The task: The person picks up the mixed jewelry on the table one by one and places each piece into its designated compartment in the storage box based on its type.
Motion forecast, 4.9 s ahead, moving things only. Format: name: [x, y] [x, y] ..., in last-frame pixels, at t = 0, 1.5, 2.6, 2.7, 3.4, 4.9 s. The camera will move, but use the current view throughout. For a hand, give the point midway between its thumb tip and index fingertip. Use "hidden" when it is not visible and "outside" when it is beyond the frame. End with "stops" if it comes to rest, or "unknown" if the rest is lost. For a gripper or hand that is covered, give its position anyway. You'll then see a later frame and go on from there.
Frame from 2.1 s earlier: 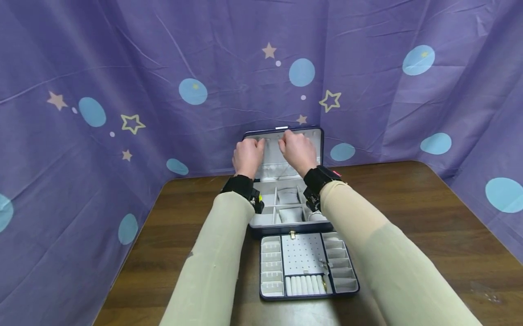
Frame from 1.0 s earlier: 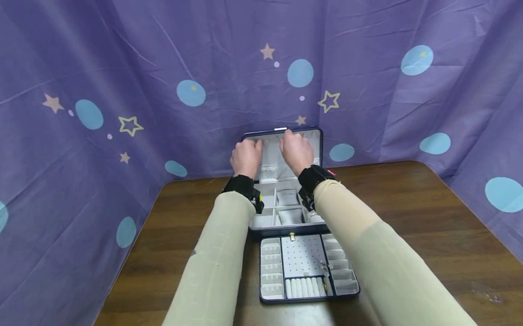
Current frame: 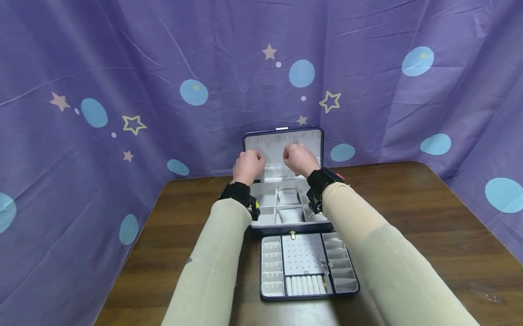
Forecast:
left hand: [253, 162] [239, 165] [245, 194] [245, 196] [247, 206] [245, 202]
right hand: [281, 160] [308, 166] [325, 186] [326, 189] [332, 223] [330, 241]

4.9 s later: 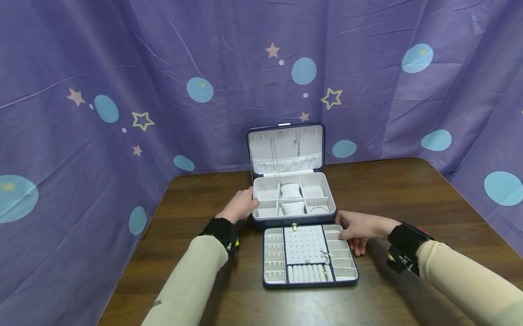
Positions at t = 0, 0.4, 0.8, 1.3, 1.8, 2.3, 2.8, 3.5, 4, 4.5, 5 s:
navy jewelry tray with white compartments: [309, 255] [310, 255] [316, 255] [328, 257] [347, 257] [354, 259] [354, 255] [349, 243] [346, 234] [343, 228] [335, 220]
left hand: [249, 197] [249, 197] [249, 197] [248, 198] [249, 198] [249, 198] [249, 197] [251, 198] [260, 192] [290, 220] [284, 217]
right hand: [331, 234] [331, 233] [335, 232] [346, 231] [362, 230] [368, 230] [370, 226] [367, 216] [366, 209] [363, 204] [356, 197]

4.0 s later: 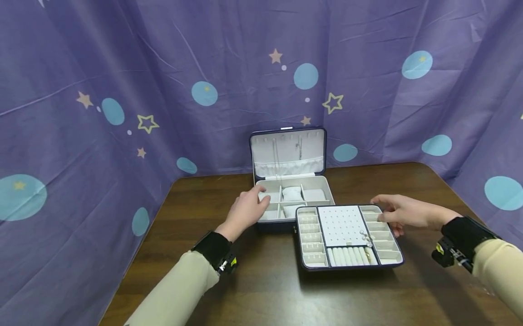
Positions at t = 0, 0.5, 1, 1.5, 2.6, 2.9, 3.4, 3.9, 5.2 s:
navy jewelry tray with white compartments: [347, 236] [344, 230] [336, 223] [323, 209] [303, 189] [301, 188] [298, 182] [296, 182] [291, 181]
left hand: [262, 194] [292, 222] [286, 219] [275, 210] [257, 192] [256, 190] [254, 186] [251, 183] [249, 186]
right hand: [367, 212] [364, 206] [357, 199] [347, 188] [332, 170] [331, 169] [328, 168] [328, 169] [321, 170]

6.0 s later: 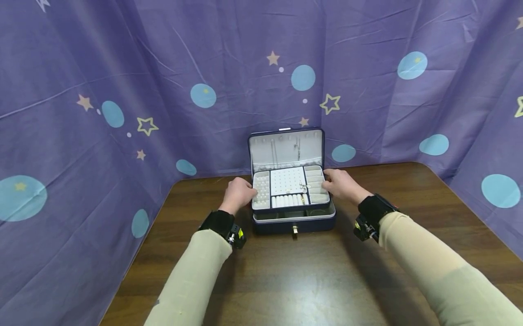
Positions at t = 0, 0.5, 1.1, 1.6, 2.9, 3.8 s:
navy jewelry tray with white compartments: [290, 188] [291, 192] [291, 193] [292, 195] stops

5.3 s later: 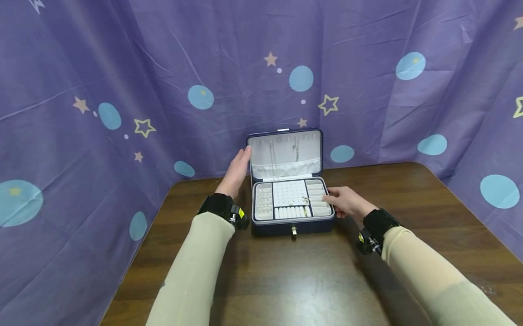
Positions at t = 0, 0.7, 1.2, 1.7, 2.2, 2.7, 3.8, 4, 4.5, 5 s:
hinged navy jewelry box lid: [285, 155] [285, 154] [285, 155] [286, 156] [287, 157] [287, 159] [289, 166] [289, 169] [290, 177] [291, 183]
left hand: [240, 148] [242, 142] [241, 142] [240, 143] [240, 147] [243, 153] [243, 169] [243, 173] [245, 184] [246, 193]

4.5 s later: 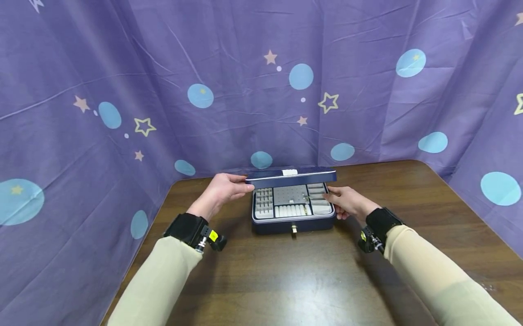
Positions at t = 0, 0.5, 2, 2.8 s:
hinged navy jewelry box lid: [290, 176] [291, 181] [291, 189] hidden
left hand: [245, 183] [246, 191] [249, 205] unknown

